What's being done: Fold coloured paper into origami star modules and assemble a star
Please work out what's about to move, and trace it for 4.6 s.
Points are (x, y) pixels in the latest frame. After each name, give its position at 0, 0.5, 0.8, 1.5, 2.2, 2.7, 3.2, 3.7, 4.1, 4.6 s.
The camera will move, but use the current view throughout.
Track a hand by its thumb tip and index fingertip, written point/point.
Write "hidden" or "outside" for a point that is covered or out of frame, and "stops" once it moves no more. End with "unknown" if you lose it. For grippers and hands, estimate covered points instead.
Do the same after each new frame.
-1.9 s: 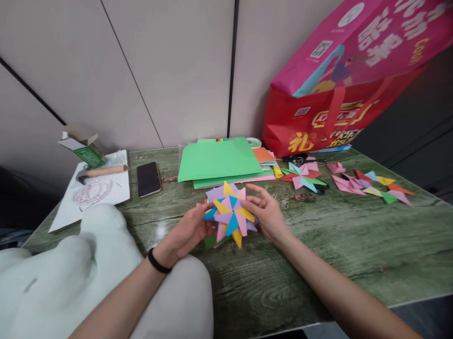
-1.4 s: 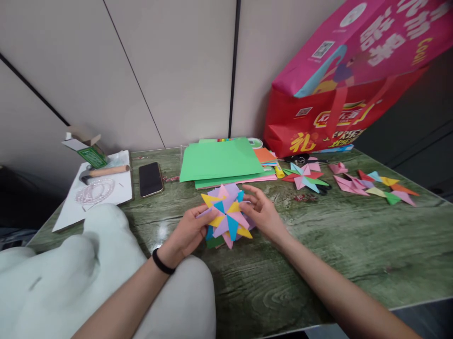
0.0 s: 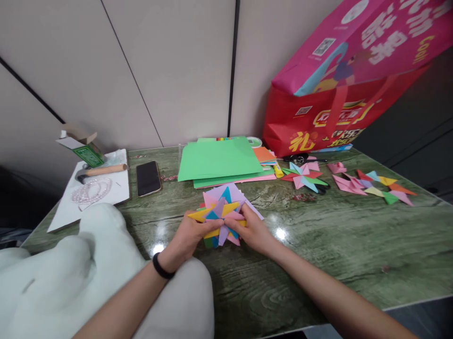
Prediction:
left hand: (225, 223)/(226, 215) (225, 223)/(227, 225) (218, 224)/(228, 215) (222, 224)/(225, 227) (223, 227)/(222, 234) (222, 226)/(221, 234) (221, 226)/(227, 226) (223, 225)/(226, 228) (229, 226)/(227, 233) (232, 229)/(227, 237)
right hand: (225, 220)/(225, 208) (235, 217)/(235, 203) (234, 220)/(227, 220) (235, 215)/(236, 214) (230, 219)/(226, 219) (229, 219)/(225, 218) (230, 218)/(226, 220) (229, 219)/(227, 220) (227, 215)/(234, 212) (226, 219)/(230, 212)

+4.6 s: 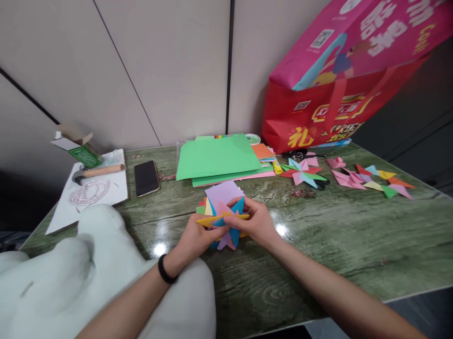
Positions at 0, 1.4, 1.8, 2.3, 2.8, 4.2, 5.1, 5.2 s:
left hand: (231, 227)/(226, 235) (219, 217)/(223, 214) (224, 222)/(226, 220) (223, 219)/(222, 228) (217, 222)/(216, 231) (222, 223)/(217, 235) stops
right hand: (224, 218)/(229, 210) (233, 222)/(243, 217) (229, 221)/(233, 203) (233, 213)/(234, 203) (235, 218)/(232, 220) (227, 220)/(225, 219) stops

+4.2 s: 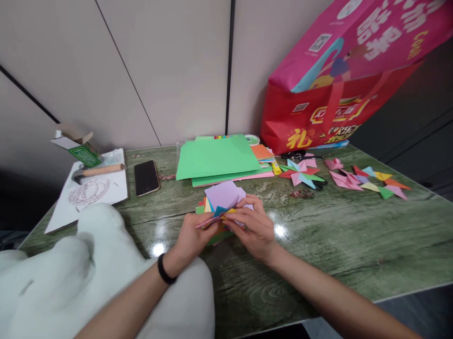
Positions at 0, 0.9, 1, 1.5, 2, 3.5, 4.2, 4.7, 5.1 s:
multicoloured origami star: (220, 216) (220, 216) (220, 216) (219, 216) (219, 216) (228, 223) (224, 217) stops
left hand: (221, 223)/(217, 235) (220, 222)/(218, 233) (221, 222)/(218, 234) (220, 223)/(221, 230) (221, 221)/(211, 235) (227, 229)/(229, 226) (224, 224)/(220, 239) stops
right hand: (227, 220)/(225, 219) (227, 218)/(226, 219) (227, 218)/(226, 219) (228, 219)/(226, 221) (225, 216)/(227, 219) (232, 222)/(232, 200) (231, 218)/(232, 204) (230, 225)/(233, 226) (231, 221)/(231, 220)

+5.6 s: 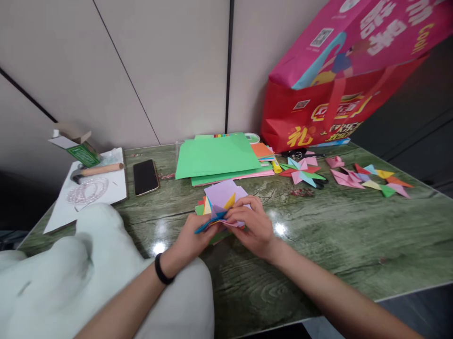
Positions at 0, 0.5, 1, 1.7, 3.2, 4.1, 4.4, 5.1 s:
left hand: (223, 224)/(221, 236) (224, 225)/(219, 239) (224, 225)/(217, 239) (221, 225)/(221, 236) (229, 227)/(225, 242) (224, 220)/(225, 219) (224, 217)/(221, 231) (222, 221)/(228, 227)
right hand: (228, 223)/(227, 223) (230, 219)/(226, 219) (226, 222)/(222, 220) (225, 221)/(224, 223) (224, 217)/(229, 199) (232, 216)/(232, 196) (232, 212)/(235, 192) (234, 220)/(232, 224)

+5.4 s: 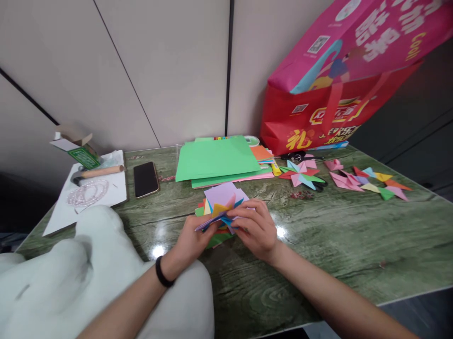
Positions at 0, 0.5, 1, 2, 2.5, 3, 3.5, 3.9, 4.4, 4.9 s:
multicoloured origami star: (222, 215) (221, 216) (222, 216) (221, 216) (221, 218) (224, 223) (226, 226) (220, 212) (220, 220) (221, 217)
left hand: (222, 223)/(227, 230) (223, 222)/(230, 221) (224, 223)/(229, 228) (224, 223)/(225, 232) (226, 225)/(219, 240) (229, 226)/(228, 236) (229, 228)/(226, 235) (218, 214)/(221, 213) (223, 222)/(226, 218) (220, 225)/(232, 222)
right hand: (233, 222)/(230, 226) (229, 222)/(226, 222) (230, 219)/(228, 218) (227, 219)/(225, 219) (227, 216)/(229, 218) (223, 221)/(229, 195) (230, 216)/(223, 207) (227, 215)/(228, 198) (230, 214)/(232, 195) (234, 219)/(231, 220)

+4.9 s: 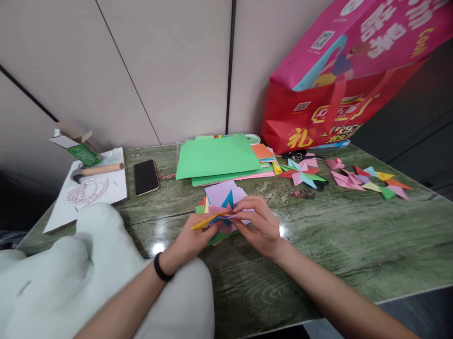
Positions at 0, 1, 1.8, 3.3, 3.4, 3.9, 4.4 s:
multicoloured origami star: (222, 216) (221, 216) (221, 217) (226, 222) (226, 224) stops
left hand: (221, 223)/(233, 221) (222, 226)/(234, 221) (221, 226)/(231, 225) (231, 230)/(226, 241) (231, 229)/(229, 234) (228, 221)/(228, 227) (227, 220)/(227, 227)
right hand: (235, 218)/(232, 219) (230, 221)/(228, 220) (228, 221)/(223, 221) (230, 214)/(238, 209) (230, 213)/(237, 209) (228, 212)/(232, 212) (229, 212)/(233, 203)

